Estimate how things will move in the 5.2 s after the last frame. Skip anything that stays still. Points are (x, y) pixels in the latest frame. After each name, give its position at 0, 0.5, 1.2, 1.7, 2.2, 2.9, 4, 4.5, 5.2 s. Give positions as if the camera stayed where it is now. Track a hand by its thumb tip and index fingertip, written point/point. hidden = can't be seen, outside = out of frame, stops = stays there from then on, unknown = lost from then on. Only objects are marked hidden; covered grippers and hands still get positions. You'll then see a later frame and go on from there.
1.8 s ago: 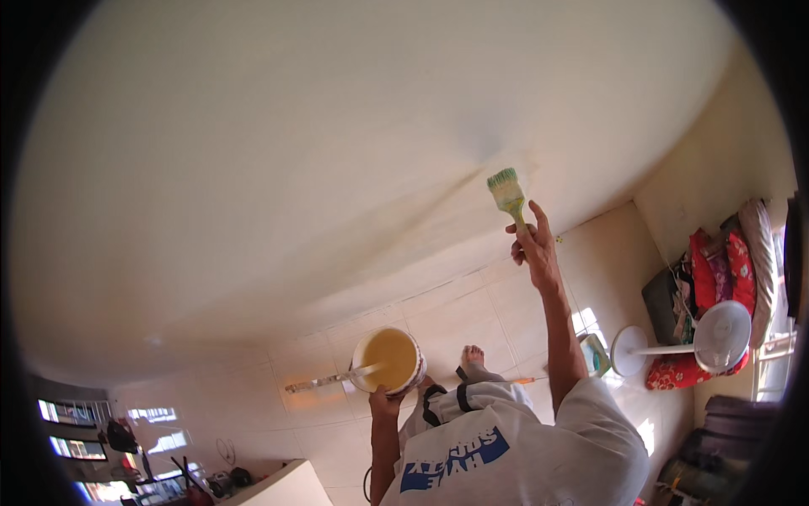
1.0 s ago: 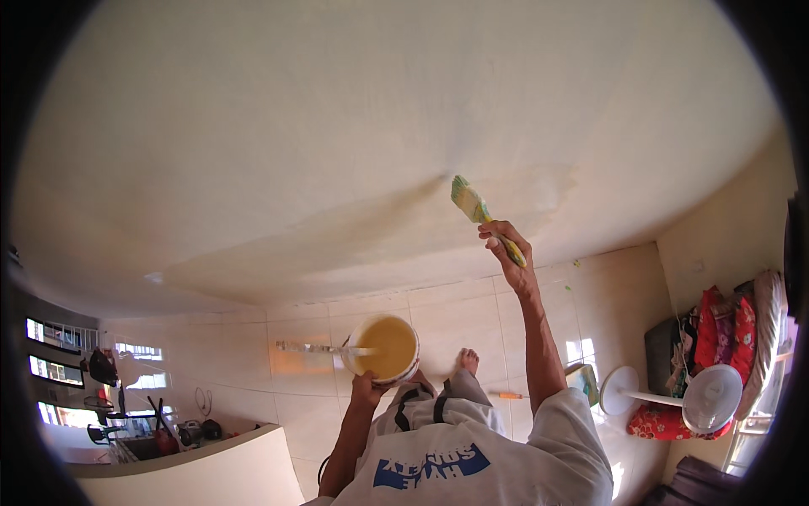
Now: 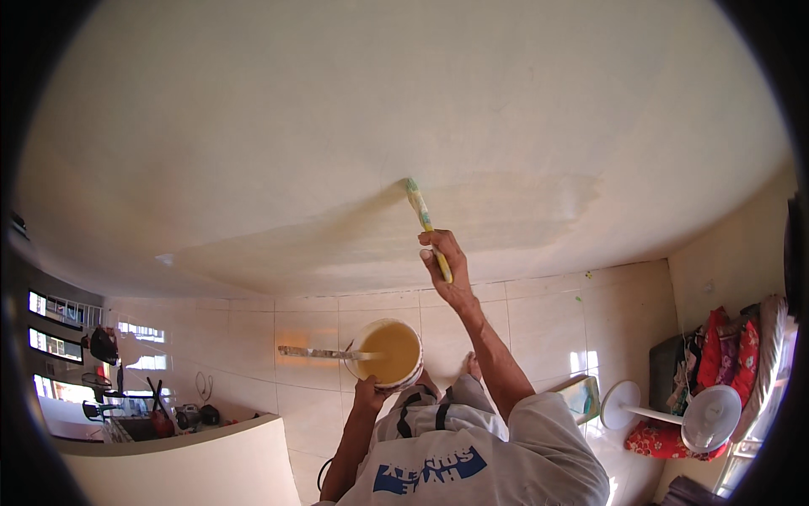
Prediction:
green and yellow paintbrush: (425, 221) (573, 215) (553, 212) (594, 210) (588, 201) (471, 232) (436, 247) (538, 231) (533, 229)
right hand: (424, 250)/(424, 240) (574, 229)/(571, 221) (558, 230)/(553, 224) (584, 227)/(585, 219) (589, 219)/(584, 213) (458, 256)/(463, 245) (436, 271)/(436, 263) (532, 247)/(532, 237) (536, 243)/(533, 235)

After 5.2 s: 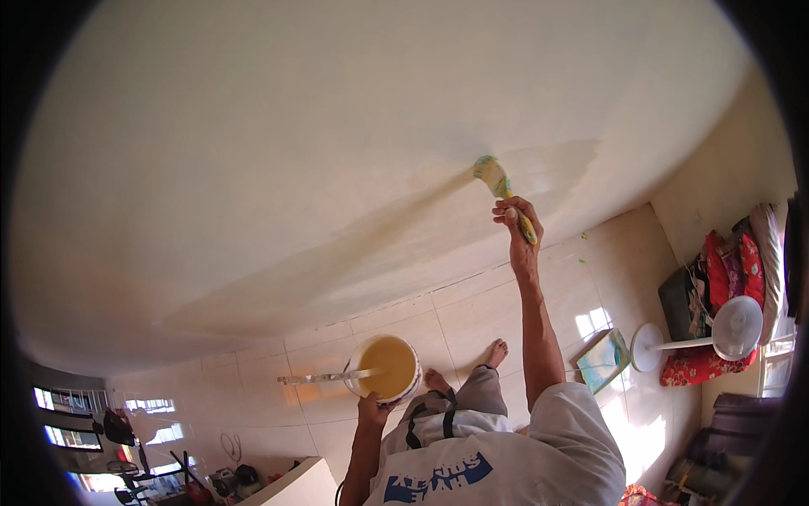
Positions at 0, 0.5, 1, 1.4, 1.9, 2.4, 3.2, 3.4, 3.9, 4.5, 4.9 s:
green and yellow paintbrush: (504, 194) (434, 218) (541, 190) (455, 221) (533, 191) (411, 234) (406, 248) (449, 226) (437, 226) (476, 209) (380, 215)
right hand: (512, 207)/(506, 200) (435, 241)/(435, 230) (542, 203)/(537, 197) (461, 238)/(460, 231) (527, 207)/(527, 197) (419, 257)/(417, 249) (412, 272)/(410, 264) (455, 245)/(451, 239) (433, 251)/(434, 240) (468, 230)/(467, 223) (366, 241)/(368, 230)

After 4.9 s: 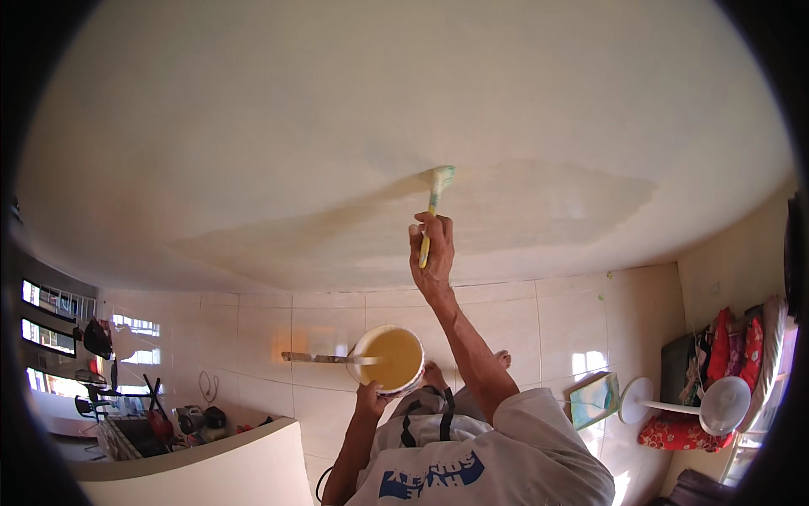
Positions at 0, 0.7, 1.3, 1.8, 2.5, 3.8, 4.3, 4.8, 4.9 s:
green and yellow paintbrush: (434, 206) (477, 240) (404, 331) (405, 334) (406, 333) (451, 266) (415, 214) (487, 203) (506, 209)
white paint bucket with stirring stick: (388, 359) (386, 352) (396, 342) (398, 345) (401, 344) (384, 341) (367, 346) (357, 348) (358, 349)
left hand: (381, 384)/(378, 366) (376, 368)/(377, 357) (388, 366)/(379, 350) (393, 368)/(381, 352) (396, 368)/(382, 351) (380, 365)/(380, 350) (360, 368)/(358, 351) (350, 373)/(348, 356) (351, 374)/(349, 356)
right hand: (411, 229)/(417, 218) (486, 257)/(481, 247) (400, 331)/(398, 324) (399, 334)/(400, 329) (404, 337)/(402, 330) (477, 278)/(463, 264) (422, 239)/(417, 222) (487, 224)/(486, 209) (498, 227)/(497, 212)

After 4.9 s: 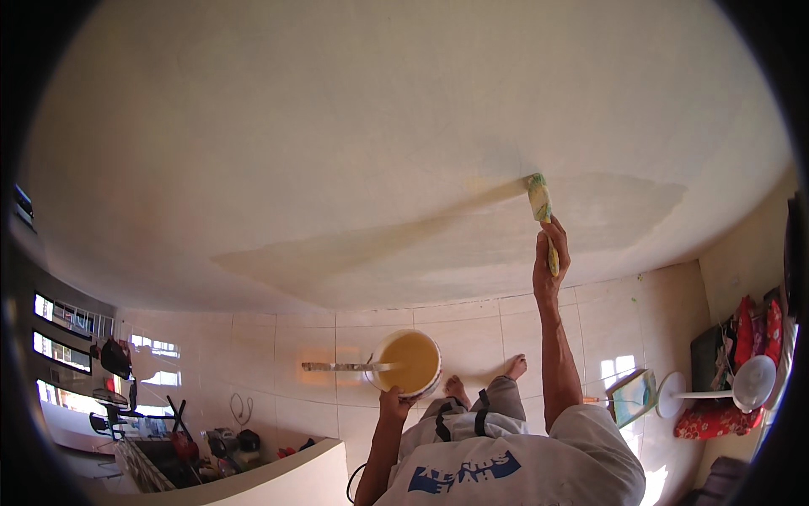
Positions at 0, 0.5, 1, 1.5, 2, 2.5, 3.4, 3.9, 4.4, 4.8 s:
green and yellow paintbrush: (545, 218) (450, 233) (542, 232) (492, 237) (484, 239) (531, 240) (539, 243) (450, 244) (471, 236) (473, 241)
right hand: (539, 235)/(537, 221) (451, 254)/(447, 248) (536, 249)/(533, 243) (493, 254)/(490, 249) (476, 257)/(474, 251) (522, 255)/(521, 251) (528, 258)/(528, 252) (454, 263)/(451, 259) (463, 254)/(461, 249) (474, 258)/(473, 255)

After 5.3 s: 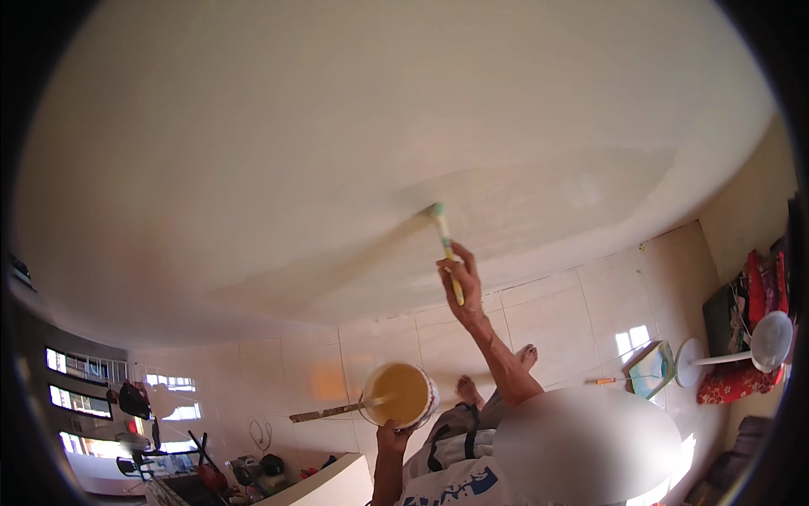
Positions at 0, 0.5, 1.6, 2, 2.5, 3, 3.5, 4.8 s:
green and yellow paintbrush: (446, 245) (548, 215) (467, 234) (570, 210) (522, 215) (568, 203) (584, 209) (512, 225)
right hand: (445, 269)/(444, 263) (544, 234)/(545, 228) (467, 257)/(466, 250) (566, 225)/(567, 217) (526, 231)/(523, 222) (556, 223)/(558, 213) (580, 225)/(582, 216) (511, 251)/(513, 240)

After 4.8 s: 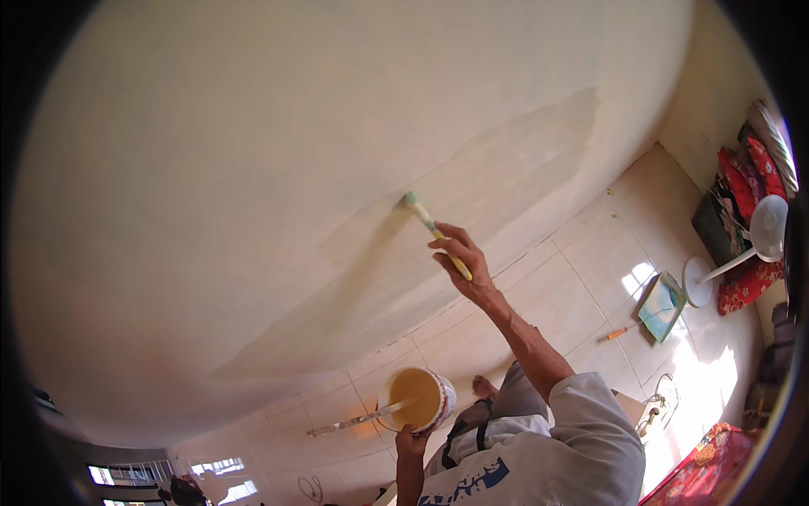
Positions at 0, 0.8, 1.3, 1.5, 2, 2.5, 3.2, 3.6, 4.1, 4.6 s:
green and yellow paintbrush: (432, 230) (484, 200) (544, 169) (565, 150) (515, 178) (579, 137) (573, 165) (497, 209) (560, 174) (535, 177)
right hand: (440, 252)/(436, 242) (482, 222)/(481, 212) (545, 184)/(544, 177) (563, 164)/(563, 155) (527, 197)/(522, 187) (578, 154)/(578, 143) (570, 177)/(569, 169) (502, 229)/(500, 219) (571, 183)/(566, 177) (554, 187)/(546, 180)

